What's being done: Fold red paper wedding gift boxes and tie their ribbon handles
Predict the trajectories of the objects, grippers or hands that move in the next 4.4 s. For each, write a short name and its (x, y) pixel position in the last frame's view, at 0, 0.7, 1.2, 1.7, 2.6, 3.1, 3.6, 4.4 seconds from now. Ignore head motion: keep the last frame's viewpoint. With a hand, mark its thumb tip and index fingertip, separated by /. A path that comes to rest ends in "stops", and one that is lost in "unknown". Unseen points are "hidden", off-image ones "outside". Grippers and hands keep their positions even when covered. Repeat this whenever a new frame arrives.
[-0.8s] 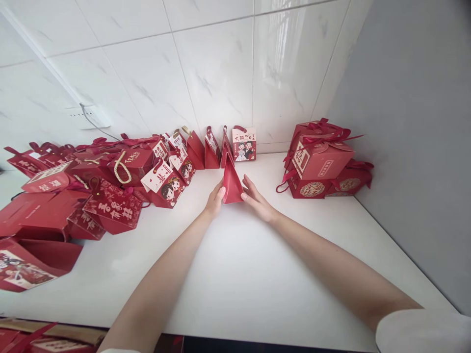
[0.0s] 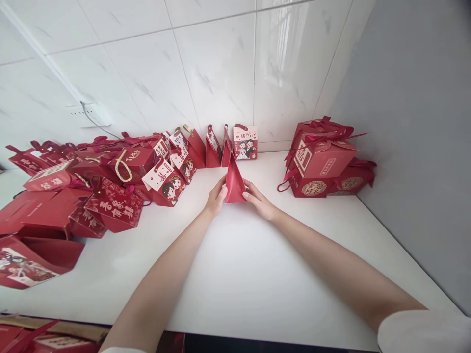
left hand: (226, 186)/(229, 173) (224, 186)/(224, 173) (224, 187)/(224, 173) (223, 184)/(229, 178) (217, 180)/(228, 179) (218, 180)/(229, 180) (218, 180)/(229, 180) (216, 176)/(222, 177)
right hand: (243, 192)/(238, 178) (241, 194)/(237, 182) (241, 194)/(235, 183) (251, 183)/(249, 170) (251, 182)/(246, 175) (251, 183)/(246, 175) (251, 183)/(246, 176) (251, 183)/(247, 183)

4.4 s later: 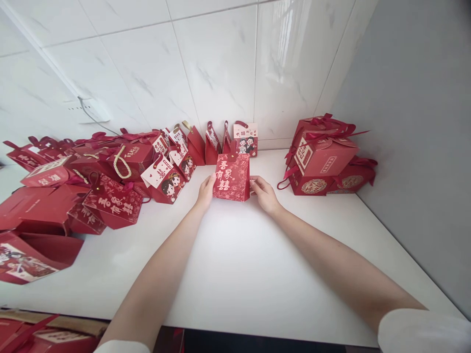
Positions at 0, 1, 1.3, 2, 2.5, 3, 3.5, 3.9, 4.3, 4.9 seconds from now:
red floral triangular gift box: (232, 177) (237, 181) (241, 181) (240, 173) (239, 189) (249, 200) stops
left hand: (215, 174)/(221, 175) (229, 185)/(224, 179) (234, 189)/(227, 182) (223, 185)/(226, 180) (232, 190)/(230, 181) (242, 200)/(242, 193) (241, 199)/(242, 193) (240, 197)/(240, 194) stops
right hand: (251, 181)/(247, 181) (254, 182)/(251, 186) (254, 182)/(250, 187) (254, 178)/(253, 182) (259, 179)/(254, 178) (254, 176)/(245, 170) (276, 184)/(271, 179) (276, 180)/(276, 181) (273, 176)/(265, 168) (264, 198)/(260, 171)

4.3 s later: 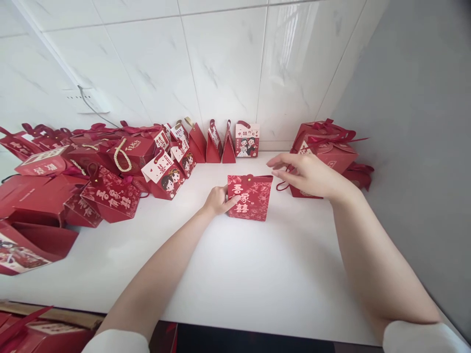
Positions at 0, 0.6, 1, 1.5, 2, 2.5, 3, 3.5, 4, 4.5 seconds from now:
red floral triangular gift box: (249, 197) (249, 198) (249, 197) (249, 198) (249, 197) (249, 197) (250, 197) (243, 180) stops
left hand: (239, 196)/(237, 194) (240, 196)/(237, 195) (239, 196)/(237, 193) (240, 196)/(238, 193) (239, 196)/(237, 193) (240, 195)/(236, 194) (240, 195)/(237, 187) (245, 201)/(233, 169) (227, 183)/(240, 171) (237, 198)/(234, 169)
right hand: (275, 176)/(267, 168) (264, 198)/(261, 171) (273, 182)/(264, 178) (276, 179)/(274, 182) (269, 182)/(268, 177) (258, 180)/(259, 182) (265, 181)/(266, 184) (246, 194)/(240, 180) (246, 188)/(243, 172) (253, 183)/(241, 183)

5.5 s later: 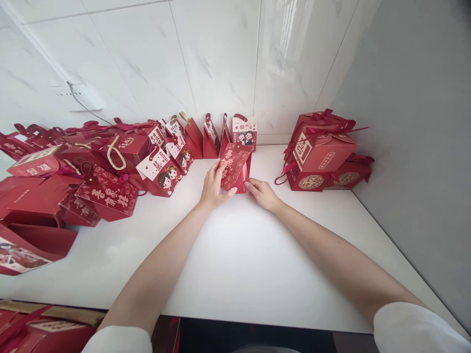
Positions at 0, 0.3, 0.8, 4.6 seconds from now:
red floral triangular gift box: (235, 168) (238, 170) (245, 160) hidden
left hand: (237, 190)/(227, 163) (237, 193)/(227, 162) (221, 174)/(222, 167) (78, 169)/(111, 175)
right hand: (246, 183)/(251, 193) (247, 181)/(250, 188) (252, 177)/(247, 180) (245, 196)/(235, 185)

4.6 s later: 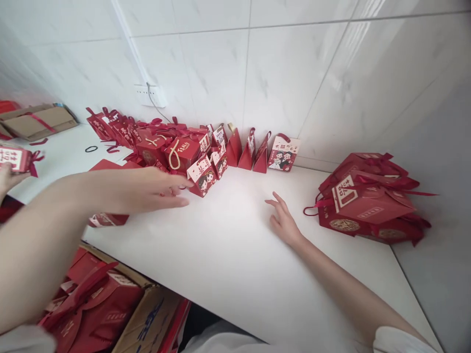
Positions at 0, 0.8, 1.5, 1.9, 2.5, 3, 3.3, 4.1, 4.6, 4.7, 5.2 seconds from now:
red floral triangular gift box: (261, 157) (272, 168) (272, 193) (268, 206) (269, 205) (268, 203) (265, 203) (265, 205) (263, 200) (262, 199) (262, 182)
left hand: (169, 179)/(178, 179) (259, 193)/(251, 185) (262, 193)/(254, 178) (260, 193)/(254, 198) (257, 191)/(255, 198) (268, 189)/(263, 195) (265, 189)/(262, 193) (263, 191)/(260, 196) (251, 191)/(242, 193) (252, 193)/(244, 193) (260, 187)/(254, 179)
right hand: (273, 216)/(266, 203) (285, 153)/(278, 155) (293, 183)/(284, 183) (286, 191)/(280, 189) (282, 186)/(278, 187) (279, 184)/(276, 187) (272, 194)/(275, 192) (278, 193)/(271, 199) (283, 188)/(280, 192) (279, 190)/(279, 192) (268, 191)/(268, 180)

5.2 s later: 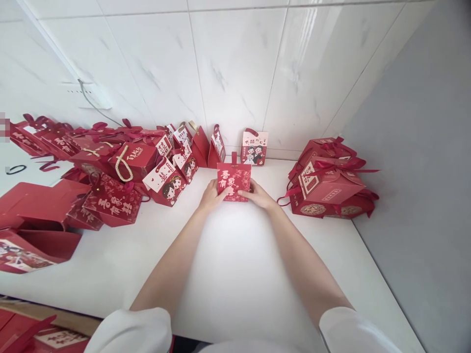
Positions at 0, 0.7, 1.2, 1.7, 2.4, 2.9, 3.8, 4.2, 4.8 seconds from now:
red floral triangular gift box: (233, 182) (236, 176) (236, 174) (237, 172) (237, 171) (235, 183) (235, 183) (233, 181) (211, 175)
left hand: (231, 188)/(225, 181) (220, 177)/(224, 178) (222, 176)/(224, 181) (222, 174)/(224, 180) (243, 190)/(225, 167) (229, 185)/(232, 173) (218, 178)/(225, 172) (218, 177)/(224, 173) (209, 174)/(219, 175)
right hand: (239, 192)/(239, 180) (252, 176)/(246, 172) (252, 176)/(245, 176) (252, 176)/(245, 177) (248, 179)/(242, 178) (239, 192)/(242, 172) (250, 179)/(247, 170) (246, 182)/(249, 168) (259, 177)/(250, 174)

